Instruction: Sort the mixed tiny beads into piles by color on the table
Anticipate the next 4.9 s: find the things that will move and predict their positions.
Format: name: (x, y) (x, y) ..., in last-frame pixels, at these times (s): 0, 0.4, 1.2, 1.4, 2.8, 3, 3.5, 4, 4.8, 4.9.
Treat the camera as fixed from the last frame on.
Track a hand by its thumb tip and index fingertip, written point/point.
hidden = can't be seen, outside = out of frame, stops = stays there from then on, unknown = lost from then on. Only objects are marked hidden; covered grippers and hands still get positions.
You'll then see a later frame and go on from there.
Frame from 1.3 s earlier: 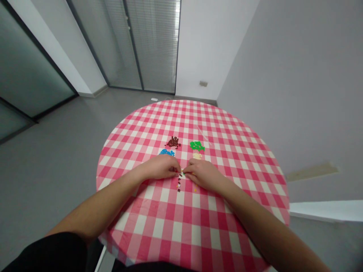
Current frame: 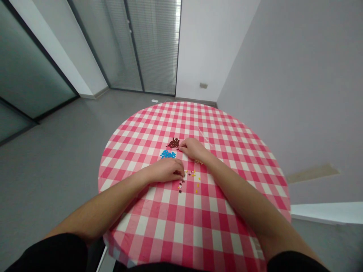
left hand: (183, 179)/(183, 181) (181, 176)/(182, 180) (177, 153)/(175, 156) (175, 152)/(174, 152) (176, 152)/(173, 151) (176, 152)/(173, 151) (174, 160)/(176, 163) (173, 165)/(176, 167) (172, 176)/(173, 181) (173, 175)/(175, 179)
right hand: (180, 148)/(181, 152) (187, 152)/(185, 154) (191, 174)/(191, 177) (189, 162)/(188, 166) (176, 153)/(172, 151) (177, 152)/(173, 152) (182, 148)/(183, 151) (183, 147)/(183, 150) (185, 179)/(184, 186) (184, 177)/(182, 182)

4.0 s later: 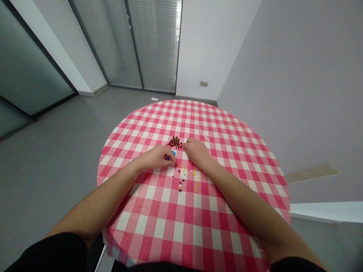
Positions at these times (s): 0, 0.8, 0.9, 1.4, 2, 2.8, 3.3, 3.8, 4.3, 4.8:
dark brown bead: (180, 190) (180, 190) (180, 190) (180, 190) (180, 190) (180, 190) (180, 190) (180, 190) (182, 177) (184, 163)
left hand: (174, 164)/(176, 166) (173, 175)/(174, 180) (173, 174)/(175, 178) (172, 152)/(173, 153) (171, 150)/(171, 149) (175, 153)/(173, 151) (178, 177)/(183, 182) (178, 181)/(181, 188) (174, 161)/(173, 164) (173, 155)/(171, 157)
right hand: (184, 146)/(184, 149) (185, 179)/(184, 185) (184, 177)/(182, 182) (189, 145)/(184, 145) (184, 144)/(180, 141) (177, 152)/(173, 152) (182, 147)/(182, 151) (189, 153)/(185, 154) (183, 192)/(183, 197) (187, 164)/(183, 166)

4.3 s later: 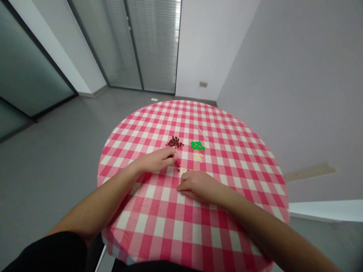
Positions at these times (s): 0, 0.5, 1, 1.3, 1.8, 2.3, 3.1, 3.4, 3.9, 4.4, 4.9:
dark brown bead: (181, 176) (183, 162) hidden hidden hidden hidden hidden hidden hidden hidden hidden
tiny green bead: (184, 174) (184, 174) (184, 174) (184, 174) (184, 174) (184, 174) (184, 174) (183, 174) (189, 161) (204, 148) hidden
left hand: (174, 160)/(172, 163) (173, 154)/(170, 156) (171, 152)/(170, 150) (171, 150)/(173, 148) (174, 148)/(169, 145) (174, 149)/(170, 146) (171, 149)/(170, 149) (172, 149)/(171, 150) (172, 150)/(171, 151) (177, 172)/(179, 173) (177, 171)/(180, 173)
right hand: (182, 191)/(182, 195) (186, 163)/(182, 165) (184, 145)/(181, 146) (182, 146)/(180, 147) (178, 150)/(174, 149) (178, 150)/(174, 151) (186, 166)/(186, 171) (186, 173)/(184, 177) (191, 163)/(190, 166) (206, 149)/(204, 150) (203, 150)/(201, 151)

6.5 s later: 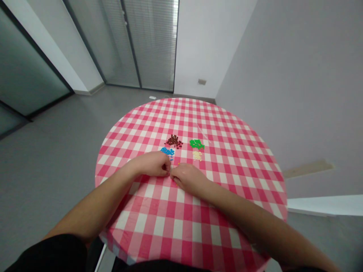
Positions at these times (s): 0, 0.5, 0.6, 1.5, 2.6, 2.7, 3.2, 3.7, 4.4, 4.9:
left hand: (164, 173)/(166, 177) (167, 171)/(166, 174) (169, 171)/(168, 174) (177, 166)/(180, 167) (177, 162)/(180, 165) (178, 162)/(180, 165) (177, 162)/(179, 165) (177, 163)/(181, 164) (177, 163)/(181, 166) (178, 163)/(180, 167)
right hand: (174, 176)/(174, 181) (184, 165)/(180, 167) (191, 165)/(187, 165) (199, 171)/(200, 176) (200, 175)/(198, 177) (197, 183)/(195, 178) (196, 178)/(195, 182) (189, 167)/(187, 170) (183, 167)/(181, 171) (193, 160)/(191, 158)

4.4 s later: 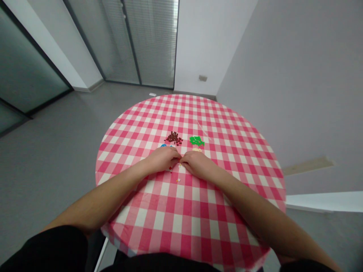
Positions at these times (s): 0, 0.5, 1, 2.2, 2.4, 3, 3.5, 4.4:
left hand: (177, 159)/(180, 163) (178, 160)/(180, 164) (177, 160)/(179, 163) (175, 155)/(175, 159) (174, 155)/(176, 159) (180, 161)/(182, 163) (189, 160)/(189, 164) (189, 160)/(188, 166)
right hand: (182, 163)/(181, 167) (192, 157)/(190, 155) (202, 162)/(201, 163) (180, 163)/(178, 164) (181, 164)/(179, 167) (201, 161)/(202, 161) (193, 161)/(196, 164) (193, 161)/(195, 163)

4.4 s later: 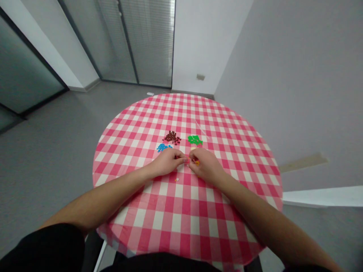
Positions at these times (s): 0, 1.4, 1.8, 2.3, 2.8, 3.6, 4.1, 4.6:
yellow bead: (199, 176) (199, 176) (199, 177) (199, 162) hidden hidden hidden hidden
left hand: (188, 159)/(186, 165) (172, 180)/(173, 183) (175, 181)/(172, 181) (181, 177)/(178, 179) (189, 164)/(187, 169) (175, 165)/(174, 165) (170, 159)/(172, 163) (172, 159)/(171, 163)
right hand: (191, 160)/(193, 162) (203, 167)/(204, 169) (203, 176)/(203, 180) (201, 163)/(202, 164) (191, 166)/(195, 169) (194, 167)/(191, 165) (179, 173)/(175, 174) (181, 180)/(178, 186)

